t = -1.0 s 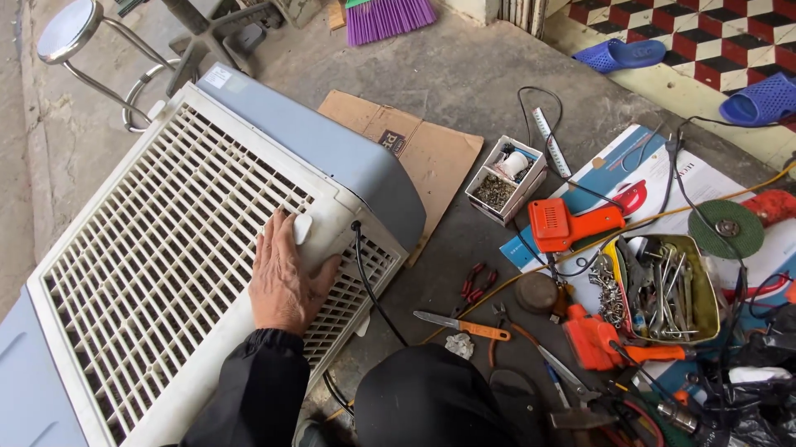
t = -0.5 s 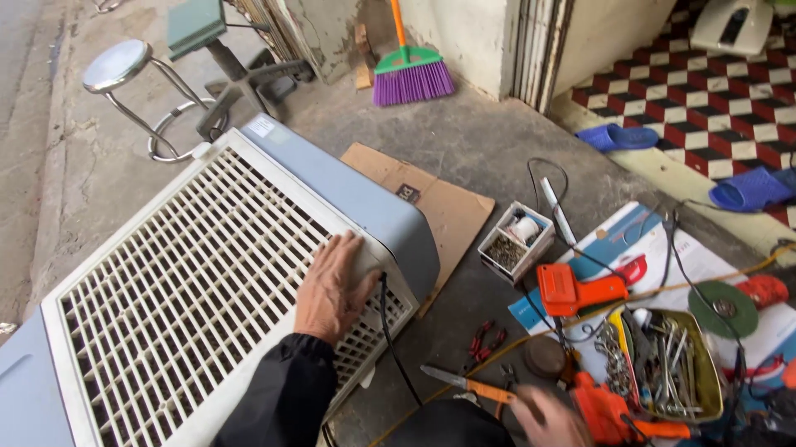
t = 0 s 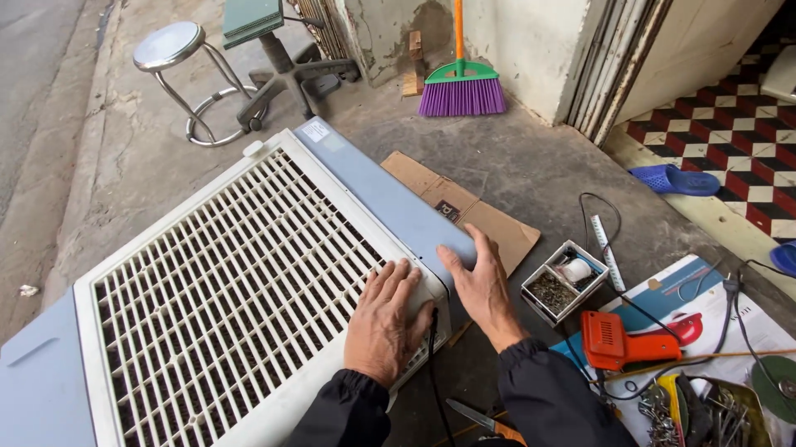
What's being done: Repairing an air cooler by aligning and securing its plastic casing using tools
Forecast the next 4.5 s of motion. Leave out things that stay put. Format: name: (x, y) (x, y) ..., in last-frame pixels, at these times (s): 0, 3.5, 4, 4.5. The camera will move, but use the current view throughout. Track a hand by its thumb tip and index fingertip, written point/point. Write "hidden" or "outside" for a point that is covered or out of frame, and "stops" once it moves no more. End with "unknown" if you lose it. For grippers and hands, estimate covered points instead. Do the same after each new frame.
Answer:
left hand: (430, 308)/(418, 274) outside unknown
right hand: (442, 252)/(461, 227) (471, 258)/(482, 232) (445, 287)/(479, 251) (460, 261)/(484, 234)

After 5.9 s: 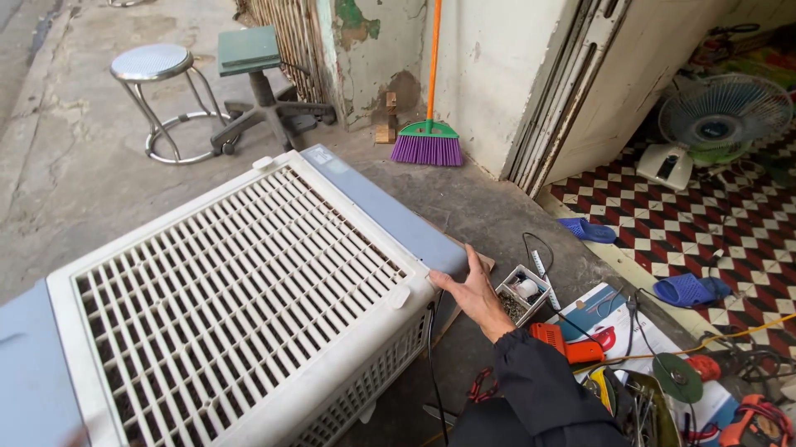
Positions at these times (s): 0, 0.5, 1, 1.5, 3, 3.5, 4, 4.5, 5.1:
orange-handled knife: (445, 417) (445, 417) (445, 417) (465, 430) (472, 306) (439, 314) (416, 273) (390, 248) (373, 243)
left hand: (242, 428)/(229, 387) (447, 301)/(419, 255) (446, 311)/(424, 265) (442, 311)/(425, 265) (439, 307)/(416, 278) (404, 292)/(410, 269) (369, 281)/(369, 255) (361, 271)/(354, 253) (327, 275)/(317, 261)
right hand: (427, 276)/(467, 247) (446, 270)/(472, 245) outside outside/(485, 431) (466, 304)/(464, 293) (430, 326)/(439, 317) (408, 277)/(408, 286) (389, 261)/(387, 266) (370, 250)/(368, 259)

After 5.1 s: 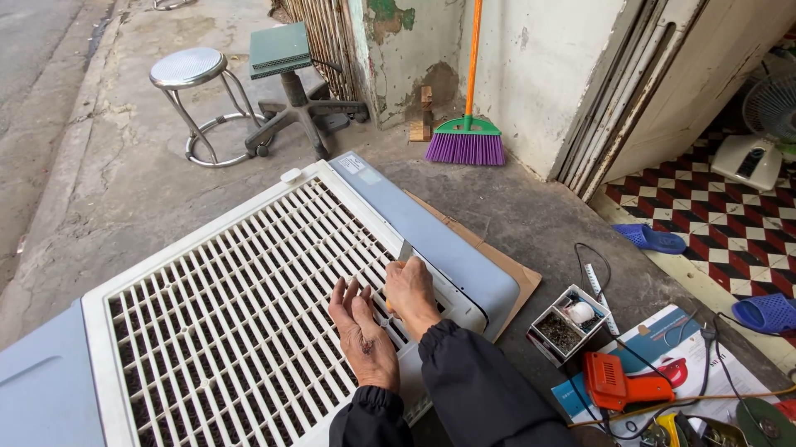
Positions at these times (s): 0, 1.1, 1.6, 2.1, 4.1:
blue and white air cooler: (243, 323) (243, 323) (243, 323) (243, 323) (264, 370)
orange-handled knife: (403, 258) (377, 225) stops
right hand: (399, 266)/(397, 274) (502, 345)/(489, 343) (515, 273)/(527, 262) (480, 262)/(496, 256) (490, 264)/(519, 267)

